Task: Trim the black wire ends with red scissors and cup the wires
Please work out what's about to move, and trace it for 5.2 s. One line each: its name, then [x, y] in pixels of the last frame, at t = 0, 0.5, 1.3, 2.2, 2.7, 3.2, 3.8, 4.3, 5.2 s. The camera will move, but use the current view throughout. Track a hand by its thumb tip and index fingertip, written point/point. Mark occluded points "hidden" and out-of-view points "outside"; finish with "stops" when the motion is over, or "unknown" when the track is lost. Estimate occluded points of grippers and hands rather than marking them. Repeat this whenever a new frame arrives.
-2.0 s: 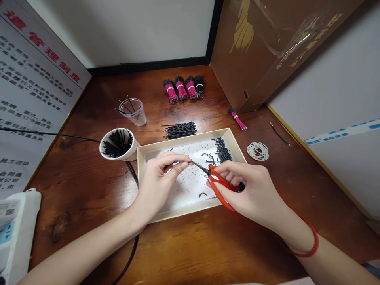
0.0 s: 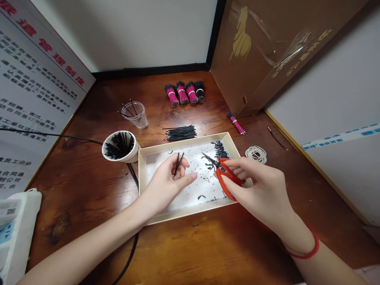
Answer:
red-handled scissors: [224, 172] [216, 161] [225, 169] [223, 170] [219, 169] [213, 188] [210, 188] [215, 184] [214, 184]
short black wire: [176, 164] [176, 155] [177, 172] [174, 171] [167, 169] hidden hidden hidden hidden
short black wire: [180, 162] [188, 176] [187, 190] [196, 171] [191, 167] [185, 162] stops
left hand: [198, 169]/[189, 171] [189, 159]/[196, 168] [209, 185]/[198, 187] [206, 181]/[198, 177] [199, 172]/[189, 179] [188, 164]/[183, 171] [188, 164]/[182, 170] [188, 164]/[182, 170] [189, 166]/[187, 169]
right hand: [220, 172]/[221, 168] [193, 170]/[209, 157] [201, 177]/[206, 169] [199, 182]/[206, 167] [204, 172]/[209, 169] [210, 185]/[210, 180] [208, 187]/[208, 182] [212, 184]/[212, 181] [215, 183]/[215, 183]

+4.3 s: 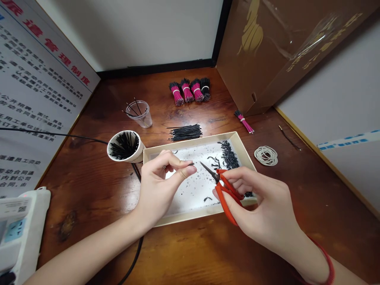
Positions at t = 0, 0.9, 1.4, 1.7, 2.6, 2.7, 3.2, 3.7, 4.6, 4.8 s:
red-handled scissors: [223, 188] [223, 188] [223, 189] [223, 189] [224, 190] [223, 190] [226, 183] [233, 174] [237, 174] [237, 173]
short black wire: [191, 165] [193, 165] [194, 166] [194, 166] [195, 167] [195, 167] [198, 169] [211, 181] [193, 197] [193, 197]
left hand: [194, 165]/[189, 172] [196, 168]/[194, 172] [197, 169]/[195, 171] [197, 168]/[196, 171] [196, 168]/[197, 172] [196, 168]/[197, 172] [203, 171]/[200, 174] [216, 187]/[214, 191] [211, 188]/[201, 186] [211, 188]/[199, 184]
right hand: [220, 187]/[221, 184] [223, 186]/[223, 186] [220, 188]/[222, 188] [220, 188]/[222, 189] [222, 189]/[223, 189] [222, 188]/[223, 190] [220, 183]/[223, 180] [208, 180]/[222, 172] [214, 176]/[224, 173] [214, 177]/[223, 174]

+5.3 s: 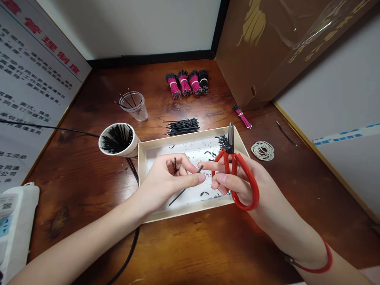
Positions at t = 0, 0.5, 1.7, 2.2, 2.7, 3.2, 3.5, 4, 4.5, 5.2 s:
red-handled scissors: [234, 168] [234, 170] [273, 173] [265, 173] [265, 172] [261, 169] [265, 166] [264, 171] [275, 155] [222, 156]
short black wire: hidden hidden hidden hidden [106, 125] [118, 126] [135, 133] [175, 151] [239, 179] [193, 159]
short black wire: hidden hidden hidden hidden hidden hidden hidden [96, 110] [249, 182] [203, 184]
right hand: [212, 173]/[220, 169] [211, 174]/[222, 171] [246, 169]/[257, 163] [240, 175]/[251, 166] [240, 173]/[249, 166] [237, 170]/[249, 164] [241, 167]/[252, 162] [236, 172]/[247, 165] [246, 150]/[243, 149] [198, 168]/[214, 156]

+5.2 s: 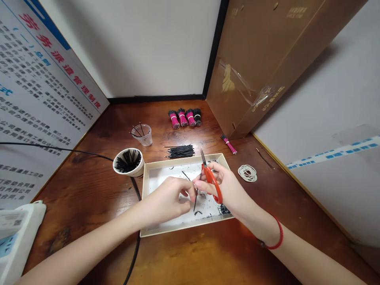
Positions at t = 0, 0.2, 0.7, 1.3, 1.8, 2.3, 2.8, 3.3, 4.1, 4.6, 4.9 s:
red-handled scissors: [210, 177] [209, 179] [214, 178] [209, 179] [208, 192] stops
short black wire: [188, 179] [187, 177] [194, 181] [196, 183] [193, 180] stops
short black wire: [195, 199] [195, 197] [194, 177] [190, 175] [185, 171] [186, 171] stops
left hand: [186, 203]/[192, 206] [195, 198]/[198, 196] [197, 183]/[199, 177] [193, 180]/[192, 179] [186, 173]/[187, 173] [186, 174]/[188, 173] [186, 175]/[188, 175] stops
right hand: [192, 186]/[204, 176] [191, 187]/[204, 178] [194, 181]/[207, 177] [197, 185]/[206, 177] [205, 192]/[204, 188] [206, 193]/[203, 190] [207, 194]/[204, 190] stops

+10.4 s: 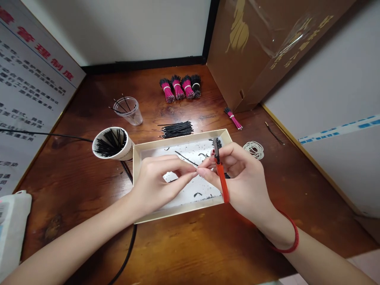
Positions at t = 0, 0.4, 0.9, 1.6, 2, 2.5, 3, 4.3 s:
red-handled scissors: [221, 171] [223, 168] [214, 179] stops
short black wire: [197, 169] [198, 172] [175, 158] [176, 157] [176, 158] [178, 158] stops
short black wire: [186, 159] [187, 160] [194, 163] stops
left hand: [196, 172]/[197, 178] [197, 174]/[199, 177] [184, 157]/[188, 157] [183, 155]/[189, 157] [182, 157]/[189, 159] stops
right hand: [194, 174]/[213, 163] [195, 180]/[212, 165] [205, 178]/[208, 170] [206, 177]/[206, 175] [206, 177]/[207, 175] [207, 177]/[210, 177] stops

